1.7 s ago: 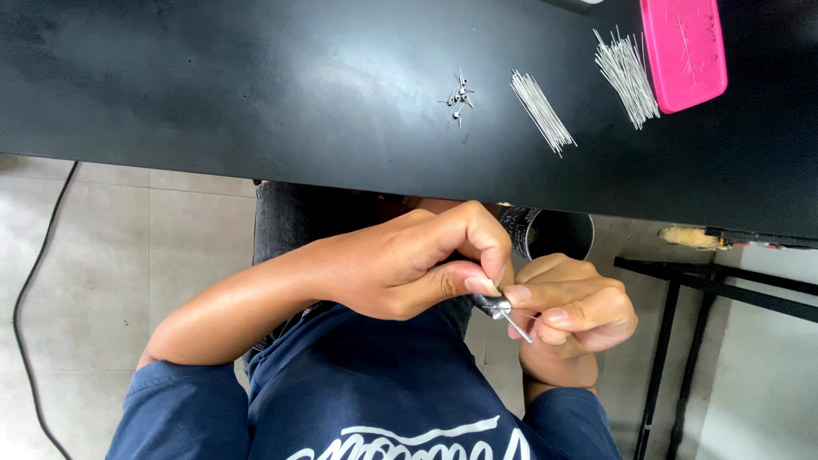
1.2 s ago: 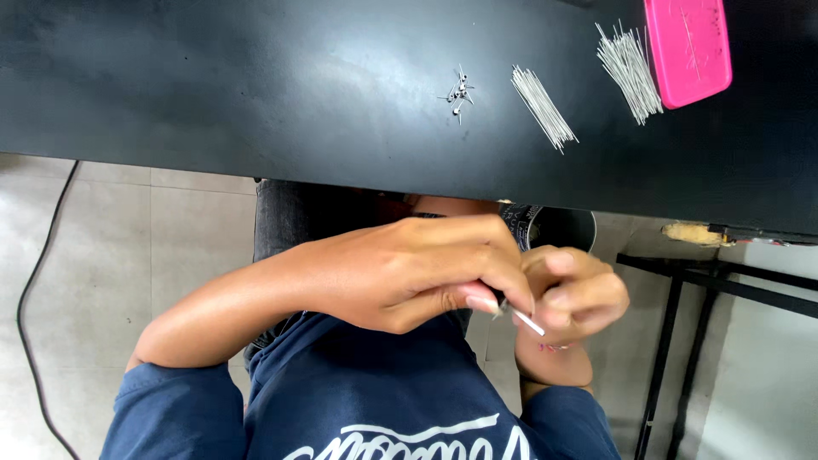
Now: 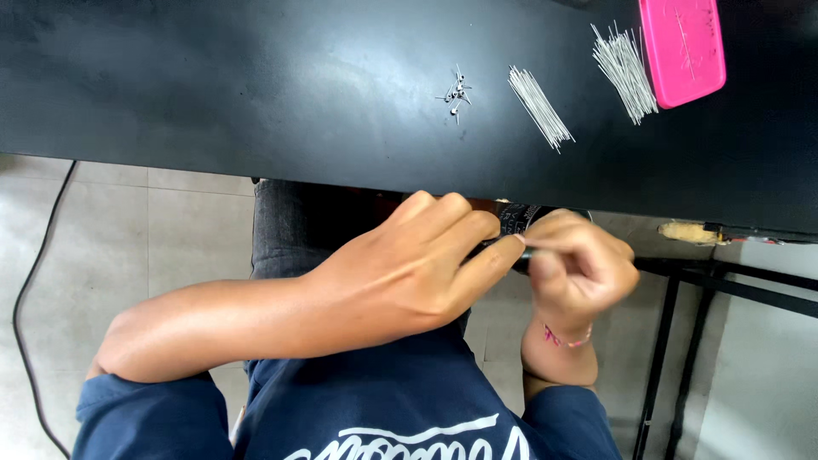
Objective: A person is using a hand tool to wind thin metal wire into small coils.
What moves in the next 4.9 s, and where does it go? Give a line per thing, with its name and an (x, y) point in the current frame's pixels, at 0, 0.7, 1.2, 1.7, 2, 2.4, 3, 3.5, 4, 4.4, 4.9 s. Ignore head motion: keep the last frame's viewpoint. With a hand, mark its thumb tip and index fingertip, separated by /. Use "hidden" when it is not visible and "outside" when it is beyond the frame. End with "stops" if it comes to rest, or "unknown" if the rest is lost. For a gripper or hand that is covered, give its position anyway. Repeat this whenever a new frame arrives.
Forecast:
black-handled winding tool with metal rod: (486, 238) (475, 211) (481, 227) (461, 202) (475, 209) (467, 206) (463, 211) (464, 212) (464, 216) (454, 205) (460, 213)
short black tool handle: (524, 259) (514, 238) (538, 247) (523, 248) (517, 236) (532, 255) (531, 264) (530, 257) (523, 252) (518, 248) (529, 267)
left hand: (487, 243)/(504, 239) (470, 207)/(481, 215) (483, 207)/(508, 223) (489, 214)/(509, 217) (478, 208)/(489, 214) (497, 219)/(487, 239) (504, 224)/(493, 227) (493, 222)/(478, 246) (501, 233)/(491, 236) (463, 203)/(488, 221) (490, 223)/(489, 237)
right hand: (534, 251)/(534, 249) (513, 259)/(529, 244) (528, 260)/(542, 238) (552, 226)/(551, 250) (503, 249)/(523, 239) (558, 222)/(528, 196) (562, 261)/(511, 199) (556, 230)/(567, 182) (529, 259)/(524, 192) (508, 254)/(536, 250) (551, 251)/(532, 206)

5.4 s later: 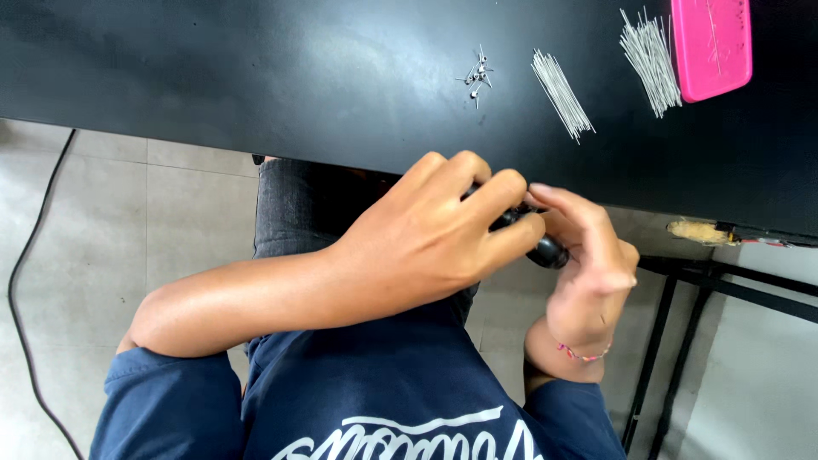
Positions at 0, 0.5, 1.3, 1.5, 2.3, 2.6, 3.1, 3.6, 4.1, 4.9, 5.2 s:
black-handled winding tool with metal rod: (476, 193) (477, 198) (472, 212) (471, 174) (470, 72) (499, 59) (526, 265) (518, 295) (521, 291) (513, 241) (516, 240)
short black tool handle: (548, 252) (545, 252) (558, 249) (559, 232) (577, 213) (582, 207) hidden hidden hidden (569, 257) (552, 249)
thin metal wire piece: hidden hidden (544, 246) (533, 231) (511, 58) stops
thin metal wire piece: hidden hidden hidden hidden hidden (525, 160) (545, 276) (545, 306) (523, 307) (554, 196) (549, 181)
left hand: (501, 202)/(505, 225) (519, 216)/(494, 234) (538, 284)/(549, 248) (519, 234)/(542, 202) (493, 97)/(453, 63) (520, 125)/(519, 106) (507, 249)/(512, 239) (502, 275)/(501, 268) (512, 294)/(559, 306) (517, 250)/(535, 233) (520, 251)/(546, 226)
right hand: (604, 273)/(542, 196) (576, 228)/(574, 196) (607, 206)/(517, 169) (578, 236)/(579, 176) (587, 98)/(581, 111) (559, 162)/(558, 181) (611, 282)/(606, 270) (571, 323)/(567, 312) (561, 310)/(558, 302) (570, 264)/(574, 248) (533, 263)/(575, 241)

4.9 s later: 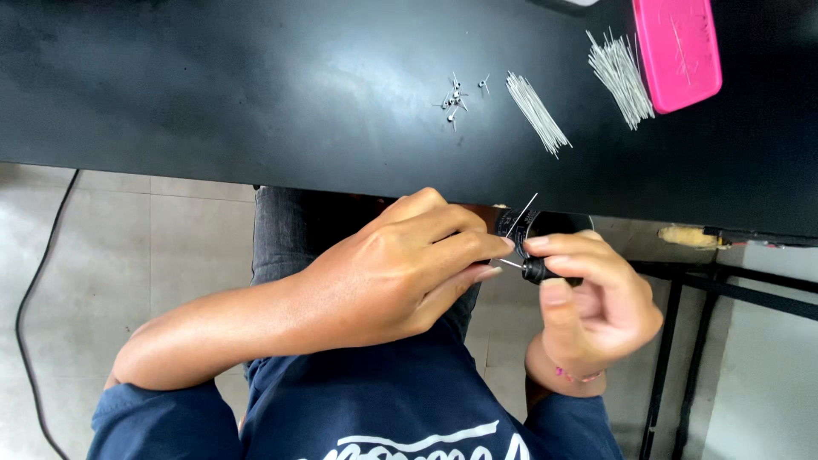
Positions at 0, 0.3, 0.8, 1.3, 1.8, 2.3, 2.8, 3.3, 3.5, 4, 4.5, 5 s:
black-handled winding tool with metal rod: (486, 259) (488, 258) (468, 243) (446, 214) (459, 221) (455, 224) (446, 216) (448, 222) stops
short black tool handle: (546, 271) (528, 264) (523, 266) (524, 257) (529, 266) (523, 261) (517, 256) (526, 264) (520, 272) (522, 262) (528, 274) (525, 275)
thin metal wire piece: (521, 216) (515, 202) (515, 214) (514, 225) (514, 235) (521, 275) (505, 235) (507, 234) (508, 233) (510, 232) hidden hidden
left hand: (491, 268)/(506, 251) (493, 269)/(515, 244) (497, 250)/(481, 253) (477, 217)/(495, 225) (501, 243)/(486, 253) (501, 247)/(491, 237) (466, 222)/(461, 251) (472, 226)/(478, 235) (487, 234)/(479, 244) (489, 234)/(476, 252) (486, 234)/(480, 243) (476, 229)/(480, 246)
right hand: (546, 278)/(551, 262) (511, 279)/(549, 256) (523, 219)/(503, 268) (515, 272)/(531, 247) (556, 235)/(528, 203) (535, 264)/(500, 193) (520, 251)/(528, 224) (511, 272)/(523, 223) (544, 262)/(499, 198) (524, 256)/(544, 226) (540, 285)/(522, 229) (537, 271)/(511, 209)

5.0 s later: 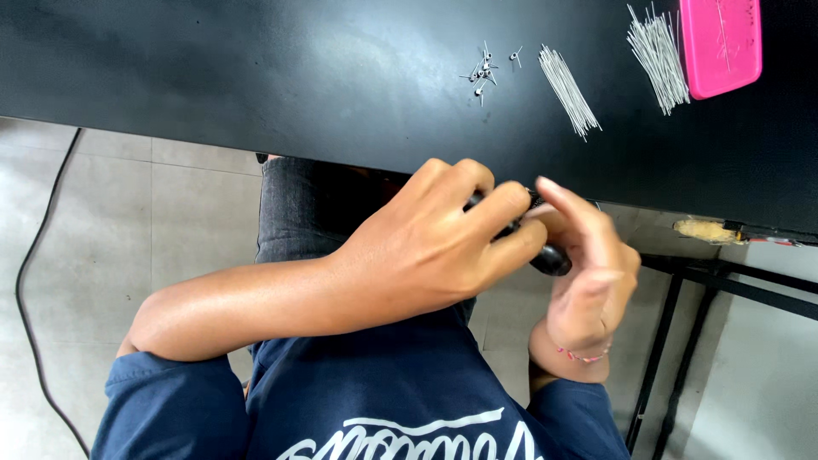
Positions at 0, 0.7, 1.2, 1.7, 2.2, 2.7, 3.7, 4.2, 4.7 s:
black-handled winding tool with metal rod: (477, 201) (482, 205) (478, 213) (482, 144) (484, 74) (520, 115) (523, 284) (537, 234) (514, 232)
short black tool handle: (551, 259) (549, 263) (562, 249) (573, 246) (585, 243) (596, 240) (592, 231) (591, 227) (581, 249)
thin metal wire piece: hidden (536, 218) (549, 250) hidden hidden hidden hidden hidden hidden
thin metal wire piece: hidden hidden hidden hidden hidden (553, 187) (550, 289) (534, 240) (554, 193)
left hand: (508, 208)/(510, 226) (517, 217)/(518, 229) (554, 277)/(577, 249) (471, 162)/(481, 133) (495, 98)/(466, 71) (528, 159)/(533, 164) (510, 267)/(511, 269) (524, 250)/(561, 240) (519, 245)/(535, 225)
right hand: (568, 255)/(538, 190) (586, 235)/(550, 191) (614, 214)/(538, 169) (600, 157)/(602, 139) (597, 97)/(589, 105) (586, 211)/(579, 206) (584, 302)/(585, 305) (601, 218)/(603, 235) (580, 259)/(595, 241)

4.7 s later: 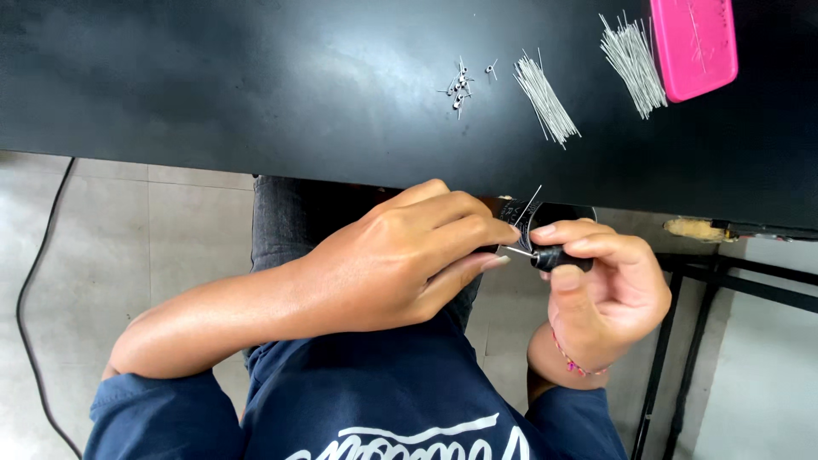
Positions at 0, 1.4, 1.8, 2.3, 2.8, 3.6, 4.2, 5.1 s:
black-handled winding tool with metal rod: (491, 248) (450, 206) (464, 220) (465, 227) (456, 218) (462, 226) (466, 226) (451, 215)
short black tool handle: (561, 259) (520, 255) (536, 274) (532, 270) (528, 267) (538, 282) (542, 273) (524, 270)
thin metal wire piece: (527, 208) (522, 222) (505, 232) (525, 280) (496, 233) hidden hidden hidden
left hand: (495, 260)/(510, 240) (473, 205)/(489, 228) (500, 231)/(492, 251) (497, 231)/(494, 244) (489, 229)/(483, 250) (492, 238)/(497, 250) (490, 231)/(487, 261) (458, 214)/(485, 239)
right hand: (559, 270)/(574, 252) (512, 266)/(534, 256) (563, 232)/(529, 205) (539, 276)/(521, 200) (528, 260)/(555, 220) (574, 304)/(523, 209) (569, 246)/(556, 206) (511, 279)/(535, 243)

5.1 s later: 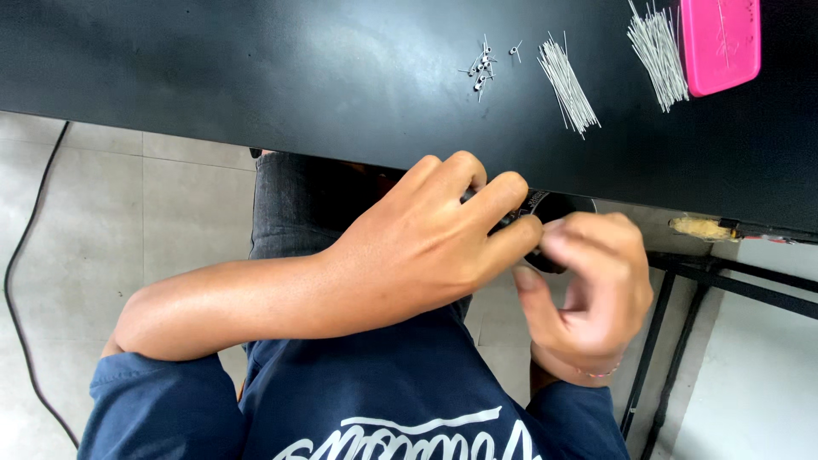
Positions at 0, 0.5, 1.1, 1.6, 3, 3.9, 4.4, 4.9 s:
black-handled winding tool with metal rod: (472, 197) (485, 209) (474, 222) (485, 156) (533, 292) (540, 252) (524, 234) (518, 231)
short black tool handle: (543, 258) (553, 258) (565, 258) hidden hidden hidden (590, 252) (584, 252)
thin metal wire piece: hidden hidden (553, 255) hidden (490, 32) stops
thin metal wire piece: hidden hidden hidden hidden (566, 297) (545, 259) (570, 183) (560, 183)
left hand: (480, 196)/(506, 223) (526, 227)/(528, 232) (545, 281)/(555, 257) (479, 182)/(478, 143) (519, 262)/(526, 252) (532, 271)/(576, 269) (534, 245)/(550, 228) (528, 242)/(543, 225)
right hand: (530, 266)/(556, 230) (592, 248)/(557, 197) (614, 213)/(528, 177) (609, 147)/(613, 133) (607, 304)/(600, 282) (567, 226)/(594, 266) (617, 265)/(614, 237) (581, 264)/(587, 246)

